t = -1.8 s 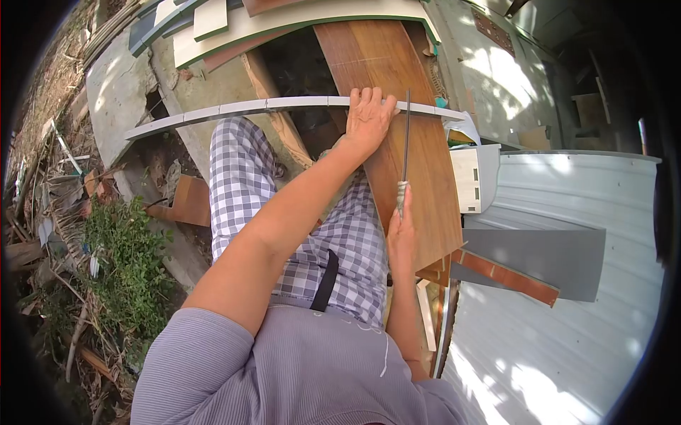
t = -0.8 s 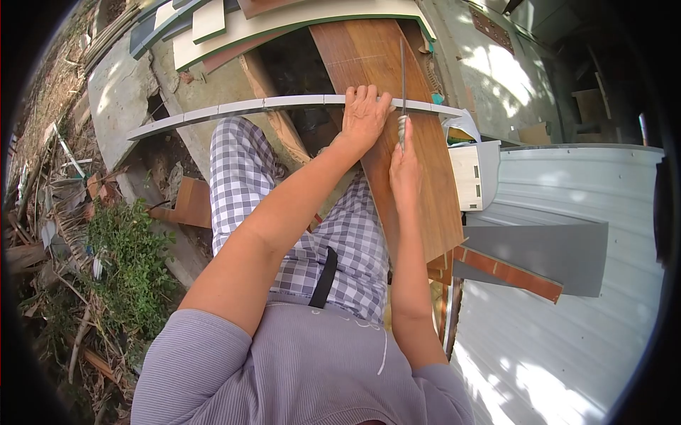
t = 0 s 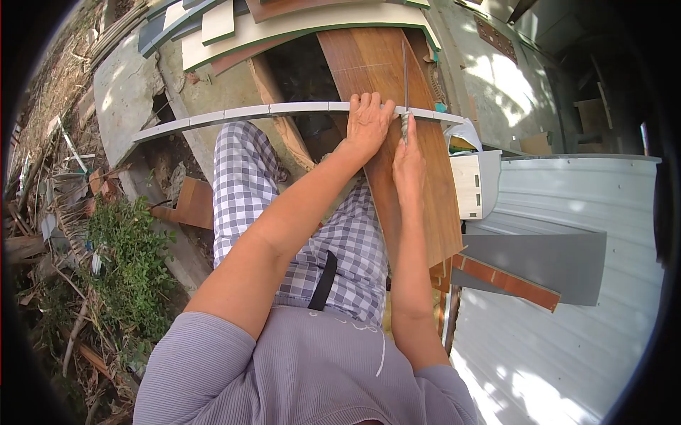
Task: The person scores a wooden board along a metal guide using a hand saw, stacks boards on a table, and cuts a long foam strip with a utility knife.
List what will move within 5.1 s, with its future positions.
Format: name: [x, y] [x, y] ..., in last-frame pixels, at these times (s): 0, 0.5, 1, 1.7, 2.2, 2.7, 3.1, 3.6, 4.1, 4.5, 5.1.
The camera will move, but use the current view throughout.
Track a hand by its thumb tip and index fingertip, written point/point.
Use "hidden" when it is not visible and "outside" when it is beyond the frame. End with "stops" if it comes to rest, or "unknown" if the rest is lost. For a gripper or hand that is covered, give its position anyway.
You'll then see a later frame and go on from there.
narrow hand saw with wrapped handle: [405, 96] [406, 126] [402, 169] [412, 123] [408, 113] [406, 106] [403, 166] [406, 126] [406, 109] [404, 157] [411, 125]
left hand: [394, 114]/[387, 109] [395, 117]/[387, 112] [393, 117]/[386, 112] [396, 140]/[390, 132] [398, 113]/[388, 107] [396, 116]/[387, 110] [395, 124]/[388, 117] [395, 123]/[388, 115] [396, 117]/[386, 111] [396, 119]/[386, 113] [396, 140]/[389, 133]
right hand: [401, 143]/[413, 117] [398, 178]/[412, 152] [394, 217]/[407, 191] [400, 166]/[416, 141] [401, 162]/[415, 137] [402, 155]/[414, 130] [395, 214]/[409, 188] [400, 175]/[412, 149] [402, 157]/[414, 131] [396, 203]/[410, 177] [399, 171]/[412, 146]

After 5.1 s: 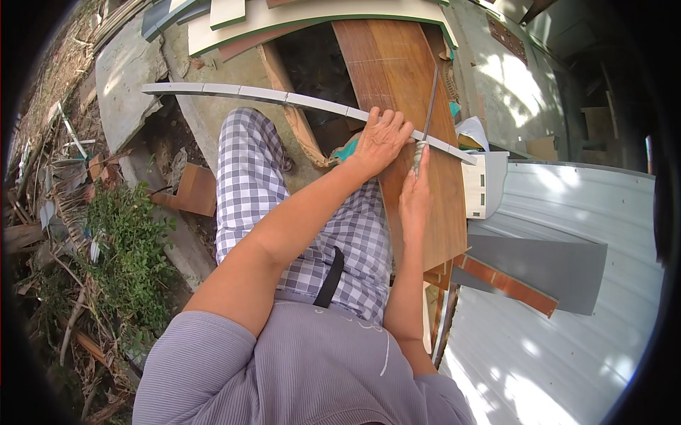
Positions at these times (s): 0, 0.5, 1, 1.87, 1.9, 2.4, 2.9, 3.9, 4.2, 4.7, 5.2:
long grey strip with light marked edge: [315, 103] [304, 92] [311, 75] [307, 75] [307, 75] [308, 76] [304, 74] stops
narrow hand saw with wrapped handle: [427, 124] [419, 86] [428, 79] [415, 90] [415, 86] [413, 124] [408, 146] [416, 83] [410, 136] [411, 129] [416, 87]
left hand: [409, 138]/[403, 130] [409, 99]/[397, 92] [416, 92]/[406, 83] [405, 95]/[394, 88] stops
right hand: [411, 170]/[426, 145] [409, 134]/[426, 109] [418, 126]/[434, 101] [409, 133]/[421, 109] [410, 132]/[421, 107] [404, 175]/[419, 148] [400, 191]/[415, 164] [409, 129]/[422, 104] [401, 185]/[413, 159] [400, 177]/[415, 150] [407, 135]/[420, 110]

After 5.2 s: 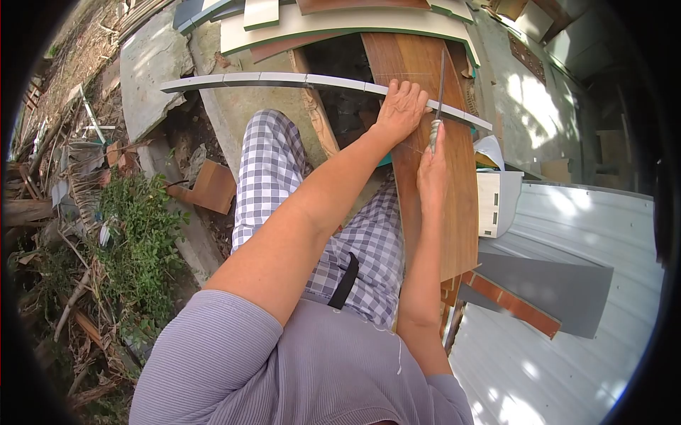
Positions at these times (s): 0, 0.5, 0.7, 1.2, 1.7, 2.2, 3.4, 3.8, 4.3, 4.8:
long grey strip with light marked edge: [332, 82] [336, 84] [336, 84] [335, 83] [336, 83] [336, 84] [322, 81] [319, 81] stops
narrow hand saw with wrapped handle: [439, 103] [439, 100] [437, 119] [440, 91] [435, 133] [429, 158] [457, 140] [444, 139] [443, 128] [441, 145]
left hand: [428, 109]/[419, 101] [428, 108]/[419, 101] [429, 108]/[420, 101] [427, 107]/[419, 99] [428, 108]/[419, 100] [428, 109]/[419, 100] [403, 98]/[392, 89] [423, 105]/[418, 86] [430, 106]/[425, 97] [431, 108]/[425, 100]
right hand: [428, 150]/[442, 126] [429, 147]/[442, 124] [425, 166]/[440, 141] [431, 135]/[444, 112] [423, 181]/[439, 156] [415, 205]/[432, 181] [442, 192]/[459, 170] [433, 188]/[447, 165] [431, 177]/[446, 155] [431, 191]/[448, 167]

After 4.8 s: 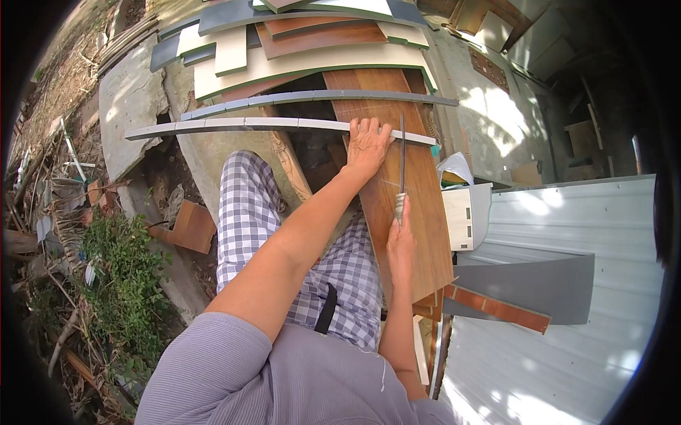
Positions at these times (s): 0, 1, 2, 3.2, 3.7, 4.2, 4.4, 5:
long grey strip with light marked edge: [283, 123] [285, 123] [286, 123] [283, 120] [316, 122] [305, 125] stops
narrow hand saw with wrapped handle: [402, 173] [399, 190] [401, 171] [415, 201] [415, 207] [384, 182] [395, 178] [380, 173]
left hand: [391, 139]/[386, 132] [390, 142]/[385, 135] [390, 142]/[385, 135] [287, 131]/[286, 114] [350, 135]/[347, 124] [211, 159]/[208, 160] [159, 191]/[159, 197] [172, 178]/[173, 183]
right hand: [398, 217]/[411, 193] [390, 234]/[403, 210] [393, 217]/[406, 193] [407, 248]/[421, 226] [411, 247]/[428, 225] [405, 230]/[413, 208] [416, 220]/[421, 196] [397, 213]/[406, 189]

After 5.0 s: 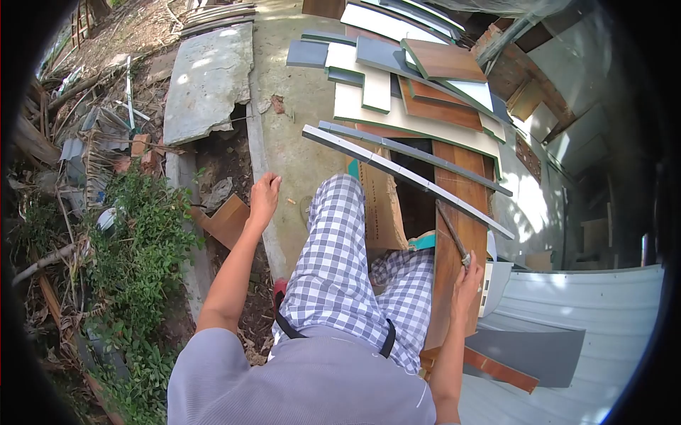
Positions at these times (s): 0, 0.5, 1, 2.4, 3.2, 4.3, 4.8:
narrow hand saw with wrapped handle: [454, 236] [467, 248] stops
left hand: [281, 176]/[276, 180] [301, 190]/[293, 191] [299, 193]/[292, 201] [216, 135]/[203, 158] [221, 71]/[214, 83] [194, 82]/[189, 93] [195, 83]/[189, 93]
right hand: [462, 269]/[476, 253] [437, 278]/[459, 252] [437, 283]/[461, 258] [422, 283]/[421, 274] [445, 21]/[445, 18] [440, 29]/[435, 26] [441, 30]/[435, 27]

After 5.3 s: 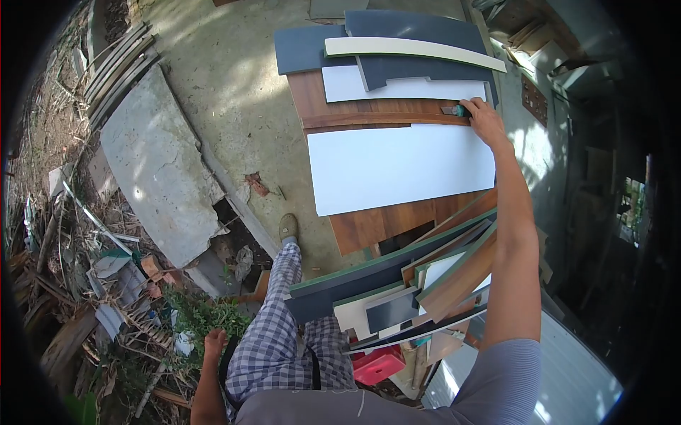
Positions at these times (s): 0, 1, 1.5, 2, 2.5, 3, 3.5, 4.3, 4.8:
long grey strip with light marked edge: [417, 331] [417, 331] [417, 331] [417, 331] [417, 331] [421, 314] [423, 351] outside outside
green and black utility knife: [459, 110] [471, 116] [484, 115] [491, 337] [435, 377] [434, 366] [439, 346] [494, 400] outside
left hand: [223, 330]/[223, 332] [229, 331]/[227, 332] [214, 320]/[213, 319] [427, 352]/[421, 337] [421, 382]/[413, 380] [363, 342]/[354, 339] [377, 391]/[371, 378] outside outside
right hand: [476, 116]/[462, 101] [474, 127]/[472, 106] [477, 122]/[488, 109] [506, 346]/[507, 315] [439, 382]/[434, 373] [434, 363]/[432, 361] [451, 336]/[444, 338] [502, 403]/[508, 387] outside

